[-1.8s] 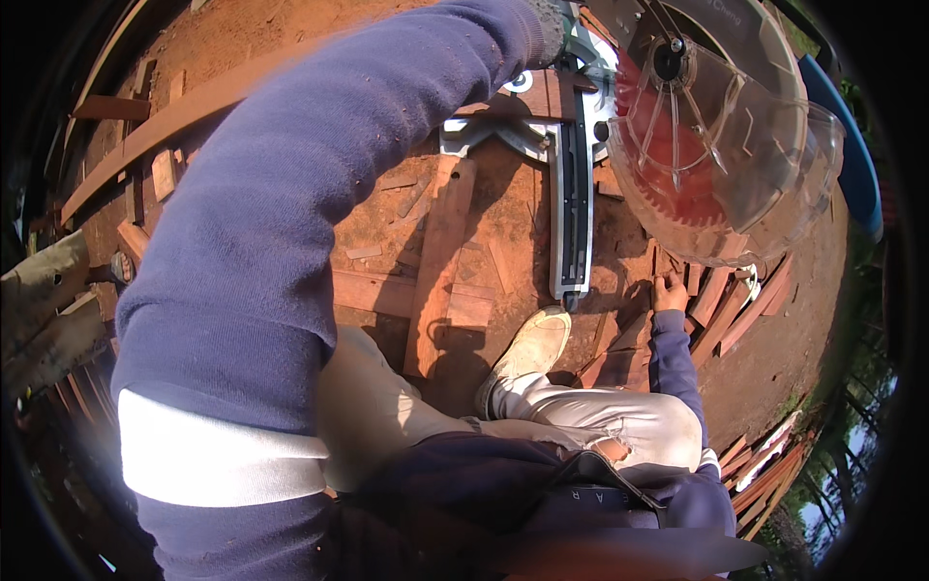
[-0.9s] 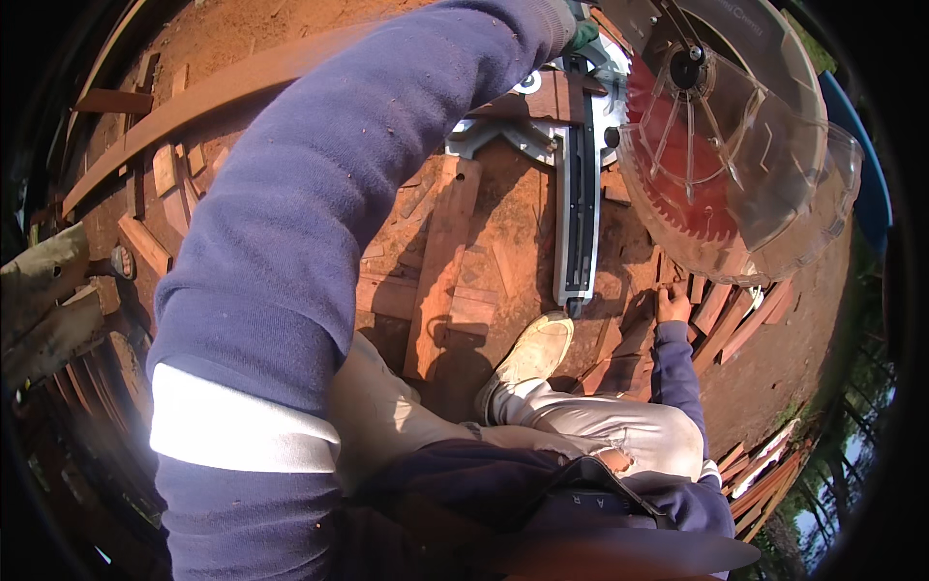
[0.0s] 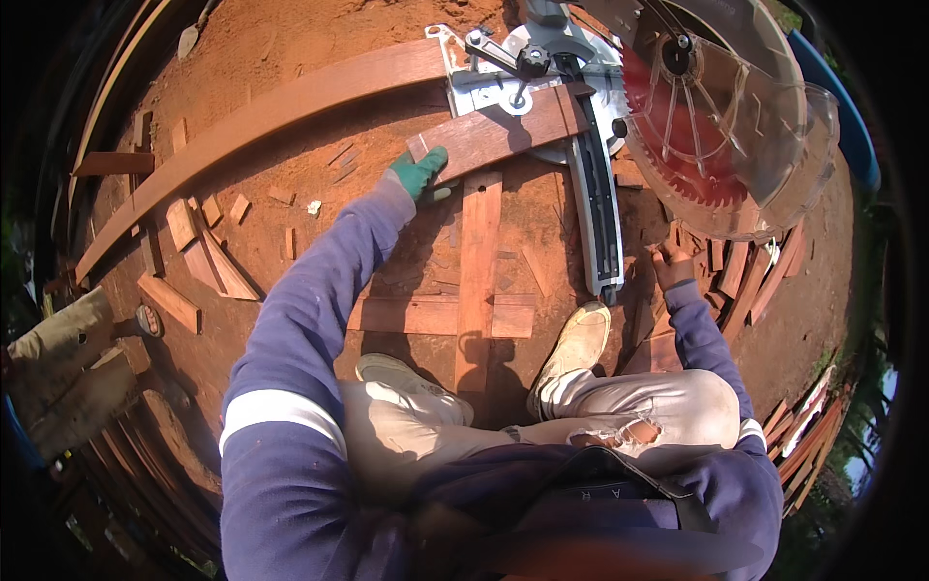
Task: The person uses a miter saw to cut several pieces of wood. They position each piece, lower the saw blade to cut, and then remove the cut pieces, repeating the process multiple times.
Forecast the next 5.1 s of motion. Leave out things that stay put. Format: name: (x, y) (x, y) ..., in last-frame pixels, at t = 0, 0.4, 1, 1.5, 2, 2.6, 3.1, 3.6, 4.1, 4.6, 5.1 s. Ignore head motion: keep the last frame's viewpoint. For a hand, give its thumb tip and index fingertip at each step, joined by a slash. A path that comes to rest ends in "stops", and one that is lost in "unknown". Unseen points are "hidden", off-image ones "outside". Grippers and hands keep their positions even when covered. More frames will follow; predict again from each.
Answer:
short notched reddish wooden board: (501, 132) (423, 276) (525, 201) (513, 166) (516, 163) (508, 128) (510, 112) stops
hold-down clamp with black knob: (517, 61) (517, 61) (513, 64) (539, 49) (487, 91) (424, 59) (425, 60) (436, 55) (436, 55) (435, 63) (427, 59)
left hand: (440, 151)/(439, 148) (407, 222)/(406, 216) (509, 99)/(507, 97) (524, 74)/(530, 39) (481, 100)/(489, 74) (416, 77)/(399, 73) (447, 154)/(433, 132) (433, 91)/(418, 83) (416, 83)/(412, 76) (429, 98)/(423, 86) (420, 79)/(417, 35)
right hand: (653, 250)/(656, 252) (574, 272)/(575, 244) (541, 196)/(531, 194) (529, 171)/(520, 167) (531, 163)/(523, 161) (526, 131)/(514, 149) (530, 116)/(510, 140) (512, 195)/(521, 193) (521, 167)/(513, 128) (518, 165)/(508, 126) (520, 167)/(506, 127)

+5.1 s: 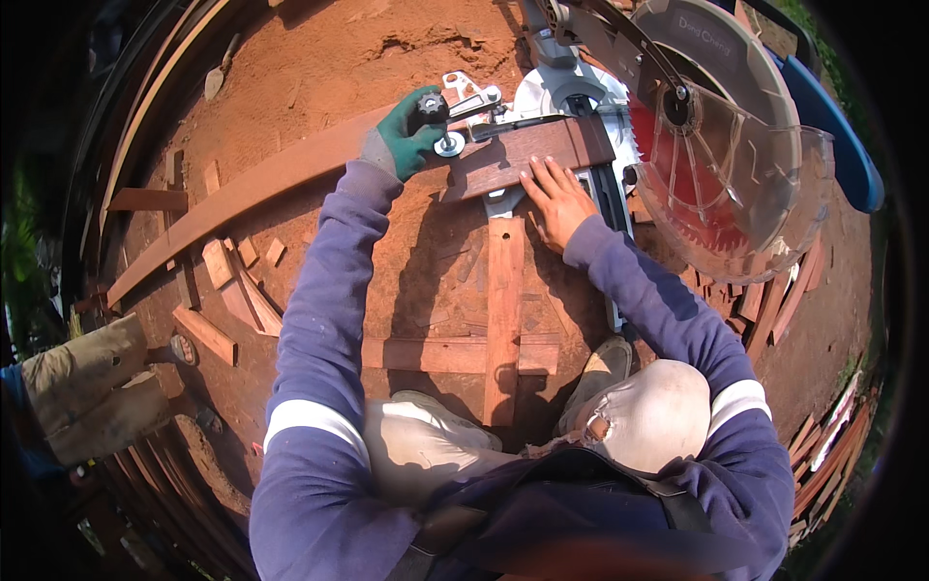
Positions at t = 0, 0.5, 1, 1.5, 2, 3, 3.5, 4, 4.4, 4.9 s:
hold-down clamp with black knob: (446, 112) (448, 112) (448, 110) (450, 113) (452, 115) (510, 141) stops
miter saw head with red blade, clear guard and blue handle: (721, 138) (721, 138) (721, 138) (721, 138) (721, 138) (721, 138) (721, 138) (712, 168) (708, 180) (701, 187)
left hand: (440, 134)/(434, 88) (448, 122)/(440, 93) (436, 103)/(426, 83) (464, 115)/(444, 74) (453, 93)/(429, 98) (471, 196)/(454, 136) (483, 188)/(463, 119) (479, 181)/(468, 115) (485, 178)/(465, 115) (491, 183)/(460, 124)

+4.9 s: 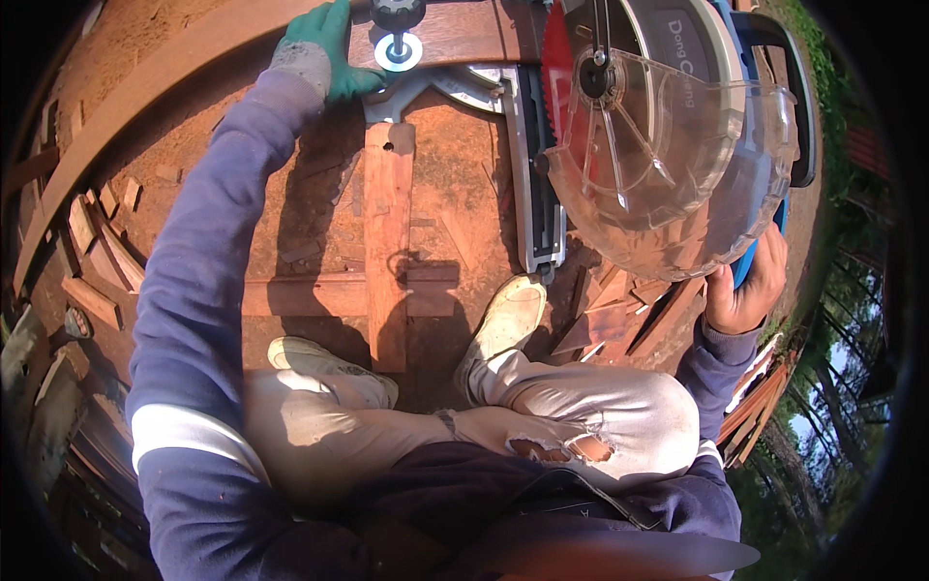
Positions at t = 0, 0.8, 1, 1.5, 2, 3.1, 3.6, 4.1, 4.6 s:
short notched reddish wooden board: (438, 33) (434, 35) (421, 40) (420, 45) (418, 41) (421, 35) (416, 54) (426, 57) (428, 56)
left hand: (377, 78)/(344, 5) (361, 70)/(338, 20) (473, 127)/(469, 84) (489, 64)/(492, 12) (486, 65)/(489, 12) (316, 72)/(335, 82) (340, 61)/(355, 70) (364, 97)/(373, 109) (367, 102)/(376, 114)
right hand: (709, 256)/(742, 207) (703, 249)/(735, 206) (706, 250)/(737, 206) (719, 254)/(744, 210) (717, 249)/(740, 204) (722, 245)/(749, 202) (728, 249)/(746, 209) (736, 253)/(748, 215) (750, 241)/(760, 202)

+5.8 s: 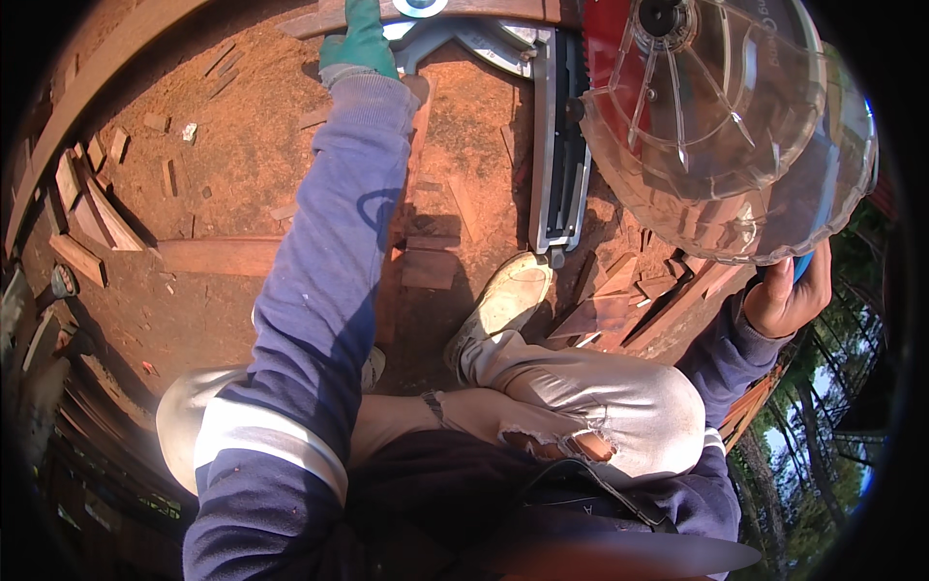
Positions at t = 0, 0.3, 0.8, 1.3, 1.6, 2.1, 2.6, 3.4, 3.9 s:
short notched reddish wooden board: (450, 7) (452, 2) outside outside outside outside outside stops
hold-down clamp with black knob: (420, 3) (420, 3) (420, 3) (420, 3) (420, 3) (420, 3) (420, 3) outside outside
miter saw head with red blade, clear guard and blue handle: (721, 87) (721, 85) (725, 85) (720, 77) (726, 80) (752, 67) hidden hidden hidden
left hand: (375, 25)/(385, 47) (379, 26)/(390, 47) outside/(379, 20) (488, 42)/(485, 71) outside/(519, 19) (494, 17)/(505, 38) (430, 51)/(433, 75) (461, 36)/(461, 7) (456, 43)/(461, 9)
right hand: (786, 243)/(794, 204) (783, 240)/(792, 201) (780, 243)/(795, 204) (775, 232)/(802, 188) (778, 246)/(806, 198) (822, 231)/(852, 205) unknown

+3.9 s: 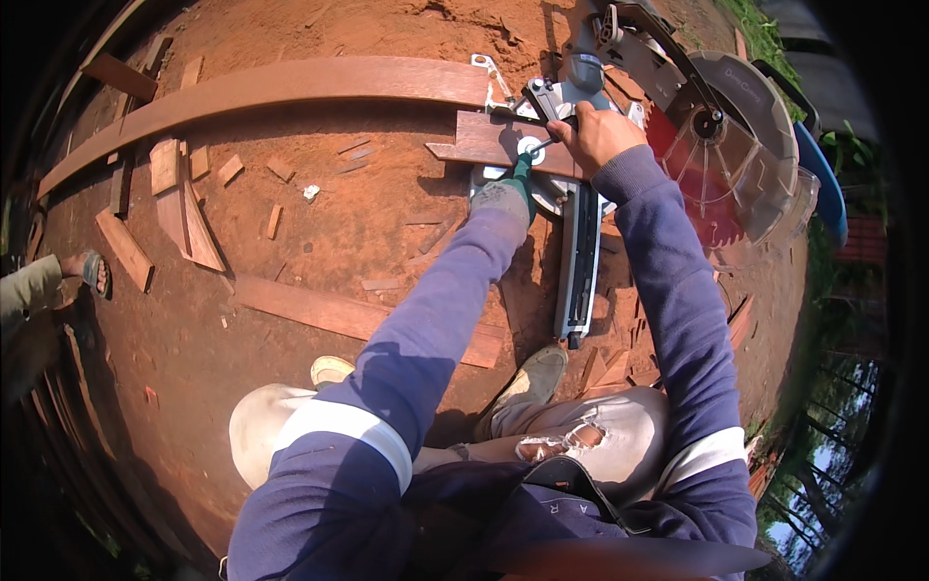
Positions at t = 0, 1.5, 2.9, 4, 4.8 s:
left hand: (516, 190)/(519, 166) (538, 198)/(531, 166) (516, 201)/(517, 156) (519, 192)/(521, 159) (522, 191)/(521, 162)
right hand: (556, 125)/(587, 123) (562, 123)/(579, 107) (557, 125)/(571, 116) (575, 122)/(593, 112) (566, 116)/(589, 109)

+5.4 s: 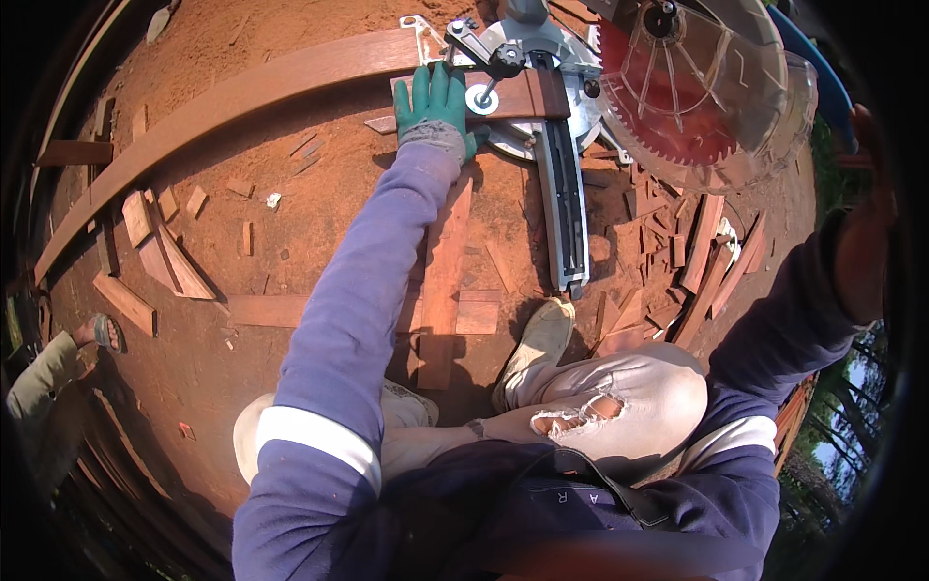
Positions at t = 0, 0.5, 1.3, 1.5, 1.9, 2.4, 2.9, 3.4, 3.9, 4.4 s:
short notched reddish wooden board: (479, 99) (470, 101) (461, 102) stops
miter saw head with red blade, clear guard and blue handle: (700, 67) (692, 90) (651, 102) (648, 98) (637, 118) (623, 148) (621, 151) (618, 150) (618, 144) (615, 139)

